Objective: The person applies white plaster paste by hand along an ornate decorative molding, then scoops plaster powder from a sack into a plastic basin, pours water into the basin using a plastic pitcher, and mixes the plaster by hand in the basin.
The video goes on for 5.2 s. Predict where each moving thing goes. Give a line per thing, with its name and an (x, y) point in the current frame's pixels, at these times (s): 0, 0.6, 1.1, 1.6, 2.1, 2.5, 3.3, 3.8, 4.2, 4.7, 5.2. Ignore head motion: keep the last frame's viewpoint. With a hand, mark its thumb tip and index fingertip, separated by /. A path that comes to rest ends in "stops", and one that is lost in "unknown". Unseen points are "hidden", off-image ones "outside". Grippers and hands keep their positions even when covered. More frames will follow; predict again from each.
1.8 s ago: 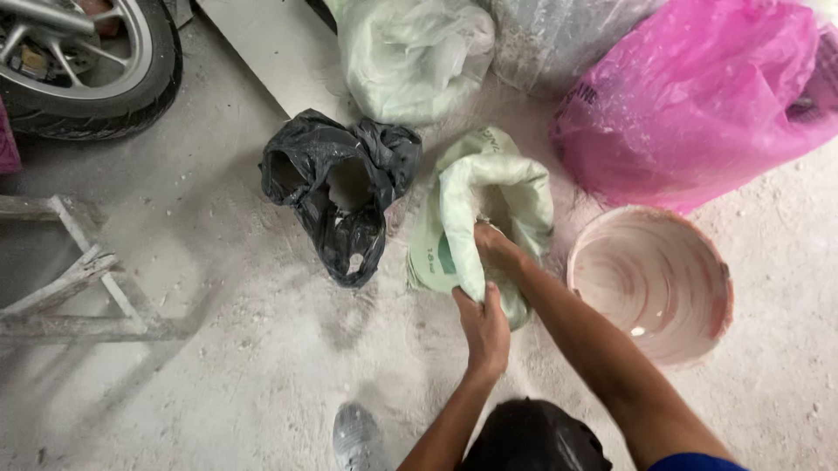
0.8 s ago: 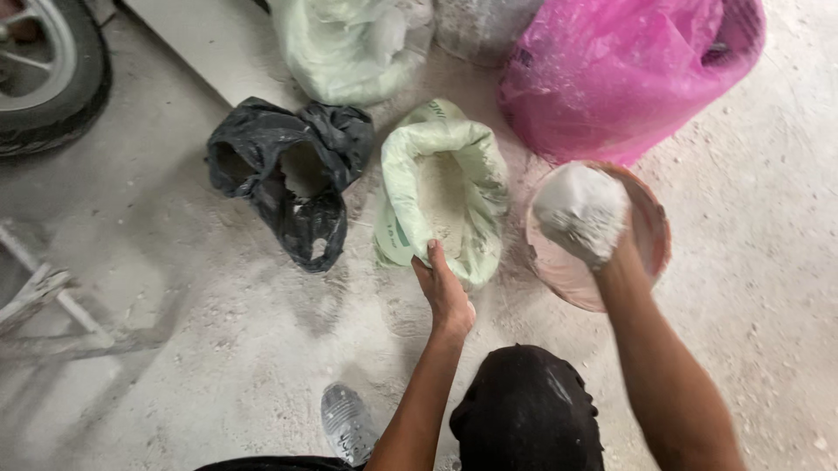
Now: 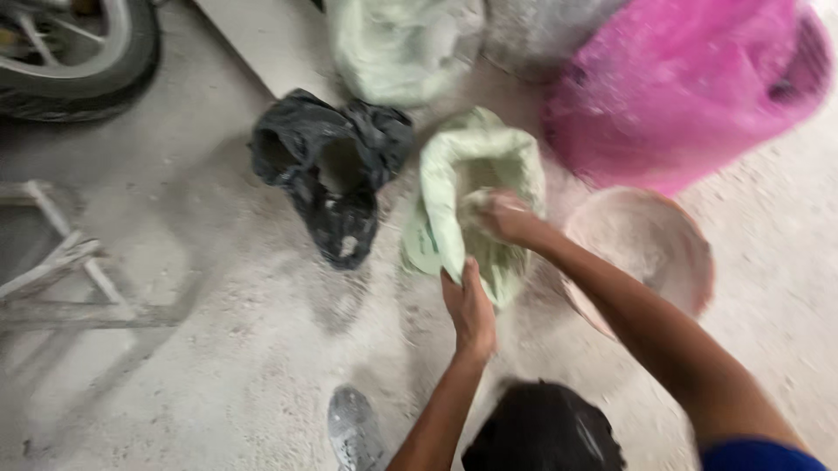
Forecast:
small open pale green plaster sack: (477, 203) (477, 203) (466, 191) (476, 200) (473, 198) (472, 199) (482, 219) (493, 225) (487, 233) (485, 228) (477, 224)
left hand: (469, 256)/(456, 251) (480, 261)/(475, 259) (455, 236)/(446, 249) (460, 240)/(447, 254) (469, 247)/(455, 244) (473, 255)/(462, 248) (495, 270)/(478, 266) (465, 201)/(397, 199) (471, 176)/(448, 164) (441, 192)/(402, 183) (468, 263)/(451, 258)
right hand: (487, 201)/(473, 184) (472, 225)/(455, 224) (513, 199)/(495, 190) (632, 243)/(616, 236) (488, 206)/(480, 201) (453, 215)/(445, 218) (557, 224)/(541, 225) (636, 251)/(623, 256) (538, 238)/(530, 239) (448, 226)/(436, 224) (450, 234)/(432, 241)

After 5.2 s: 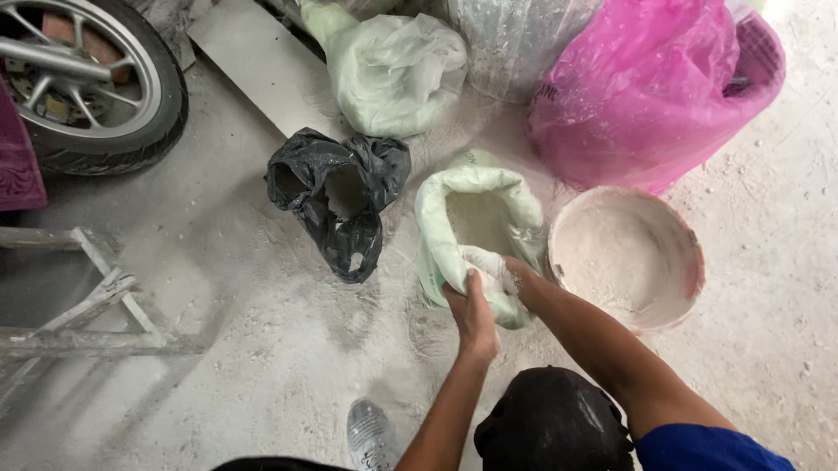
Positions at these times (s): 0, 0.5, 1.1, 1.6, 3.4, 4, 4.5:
left hand: (471, 272)/(456, 270) (466, 252)/(451, 250) (470, 266)/(457, 264) (471, 274)/(462, 267) (460, 269)/(457, 257) (466, 272)/(463, 263) (452, 256)/(449, 252)
right hand: (454, 249)/(438, 256) (535, 216)/(514, 219) (626, 259)/(625, 260) (460, 213)/(458, 205) (490, 249)/(483, 239) (467, 265)/(464, 263) (499, 227)/(486, 230)

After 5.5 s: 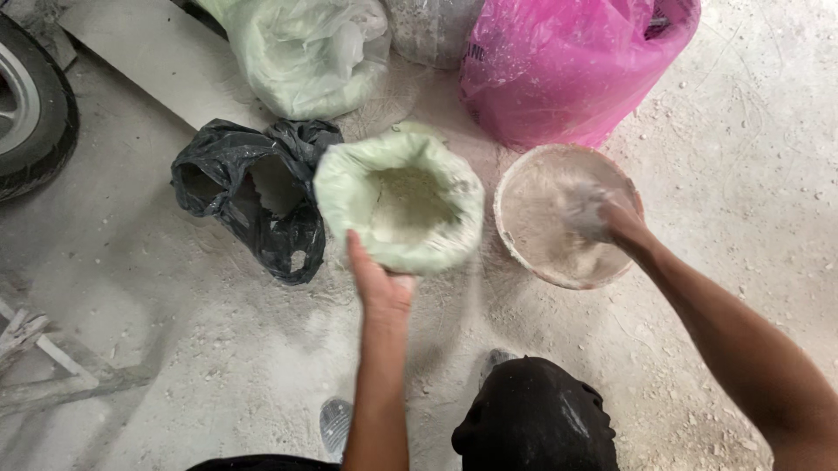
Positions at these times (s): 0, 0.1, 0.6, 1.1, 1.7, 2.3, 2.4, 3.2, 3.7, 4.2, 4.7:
small open pale green plaster sack: (399, 200) (391, 199) (424, 212) (417, 218) (413, 211) (397, 182) (401, 186) (409, 200) stops
left hand: (350, 233)/(368, 229) (337, 227)/(363, 213) (422, 242)/(396, 254) (426, 256)/(412, 246) (420, 251)/(410, 242) (357, 180)/(354, 170) (366, 184)/(360, 176) (353, 160)/(272, 119) (278, 135)/(237, 116) (230, 134)/(208, 125) (254, 121)/(248, 112)
right hand: (563, 202)/(562, 202) (563, 200)/(563, 201) (529, 179)/(530, 173) (415, 228)/(408, 228) (452, 220)/(435, 219) (559, 189)/(544, 189) (562, 180)/(549, 180) (598, 202)/(589, 204) (523, 196)/(515, 186) (387, 234)/(392, 227) (407, 194)/(395, 204)

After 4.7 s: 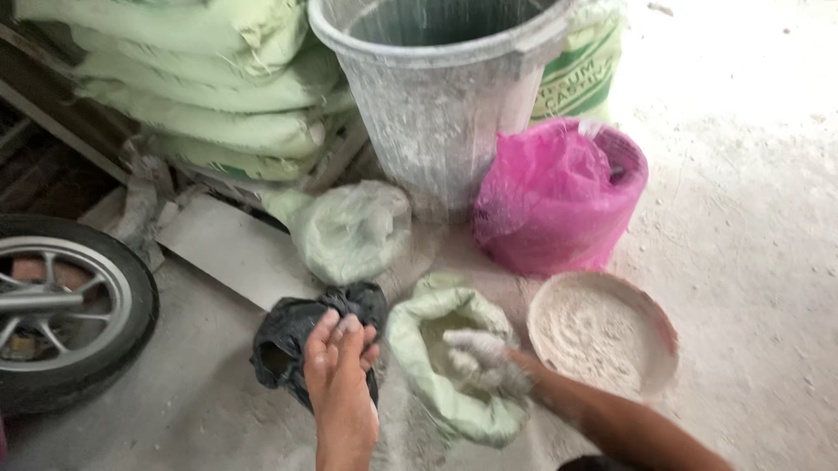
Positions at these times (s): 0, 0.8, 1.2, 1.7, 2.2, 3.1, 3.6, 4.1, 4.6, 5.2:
plaster-coated pink plastic basin: (602, 338) (602, 338) (602, 338) (602, 338) (602, 338) (602, 338) (601, 349) (621, 428) hidden hidden
left hand: (349, 324)/(338, 313) (285, 322)/(277, 321) (224, 359)/(202, 367) (266, 346)/(257, 341) (257, 355)/(247, 352) (440, 309)/(435, 305) (557, 375)/(526, 364) (535, 429)/(519, 406) outside unknown
right hand: (453, 344)/(443, 355) (562, 305)/(564, 292) (336, 359)/(337, 350) (317, 360)/(320, 350) (346, 336)/(348, 327) (587, 315)/(577, 318) (626, 311)/(634, 306) (671, 466)/(700, 407) unknown

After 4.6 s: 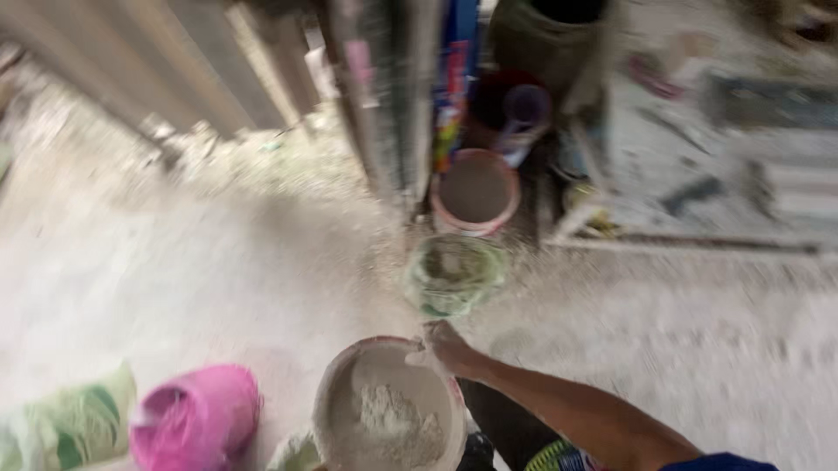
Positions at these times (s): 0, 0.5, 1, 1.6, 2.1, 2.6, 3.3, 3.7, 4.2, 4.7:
plaster-coated pink plastic basin: (389, 408) (605, 252) (676, 143) (693, 123) stops
wooden paintbrush with red-tipped handle: hidden hidden (795, 12) (795, 12) (795, 12) (795, 12) (795, 12) (795, 12) (795, 12) outside
left hand: (349, 437)/(334, 439) (532, 277)/(513, 271) (595, 181)/(572, 174) (516, 267)/(515, 277) (533, 303)/(535, 293) (689, 381)/(698, 369) (803, 292)/(772, 285) (767, 242)/(722, 240) (807, 146)/(760, 161) (768, 235)/(736, 245)
right hand: (409, 344)/(417, 340) (629, 217)/(637, 212) (682, 125)/(686, 120) (594, 63)/(589, 31) (502, 312)/(500, 285) (677, 388)/(659, 356) outside outside outside outside

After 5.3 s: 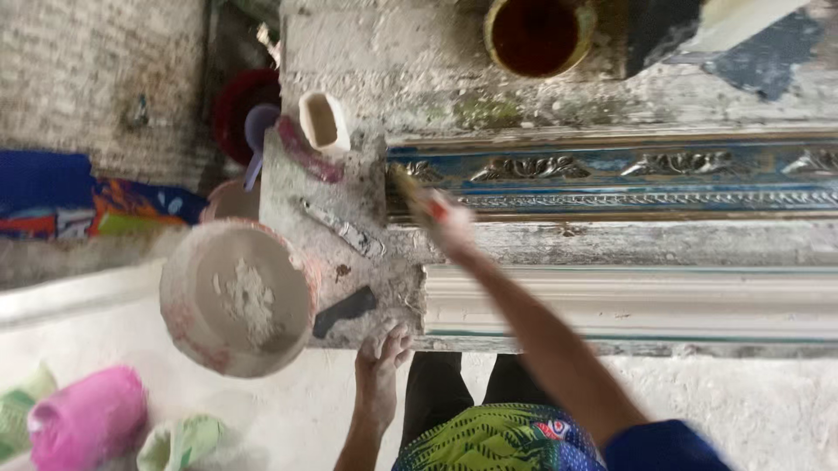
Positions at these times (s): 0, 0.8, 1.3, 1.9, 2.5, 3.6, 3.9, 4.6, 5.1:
wooden paintbrush with red-tipped handle: (422, 199) (622, 212) (437, 217) outside outside (542, 22) (527, 12) (522, 7) (522, 7)
plaster-covered utility knife: (342, 228) (342, 228) (342, 228) (342, 228) (342, 228) (342, 228) (342, 228) (330, 218) (422, 53)
left hand: (397, 336)/(393, 321) (402, 327)/(403, 315) (406, 313)/(403, 298) (557, 309)/(545, 296) (580, 309)/(563, 296) (455, 333)/(447, 325) (407, 358)/(406, 354) (389, 387)/(389, 380) (402, 389)/(401, 383)
right hand: (425, 207)/(431, 203) (604, 227)/(594, 212) (445, 232)/(437, 211) outside outside (538, 9)/(532, 10) (539, 6)/(535, 27) (339, 225)/(354, 219) (430, 32)/(436, 44)

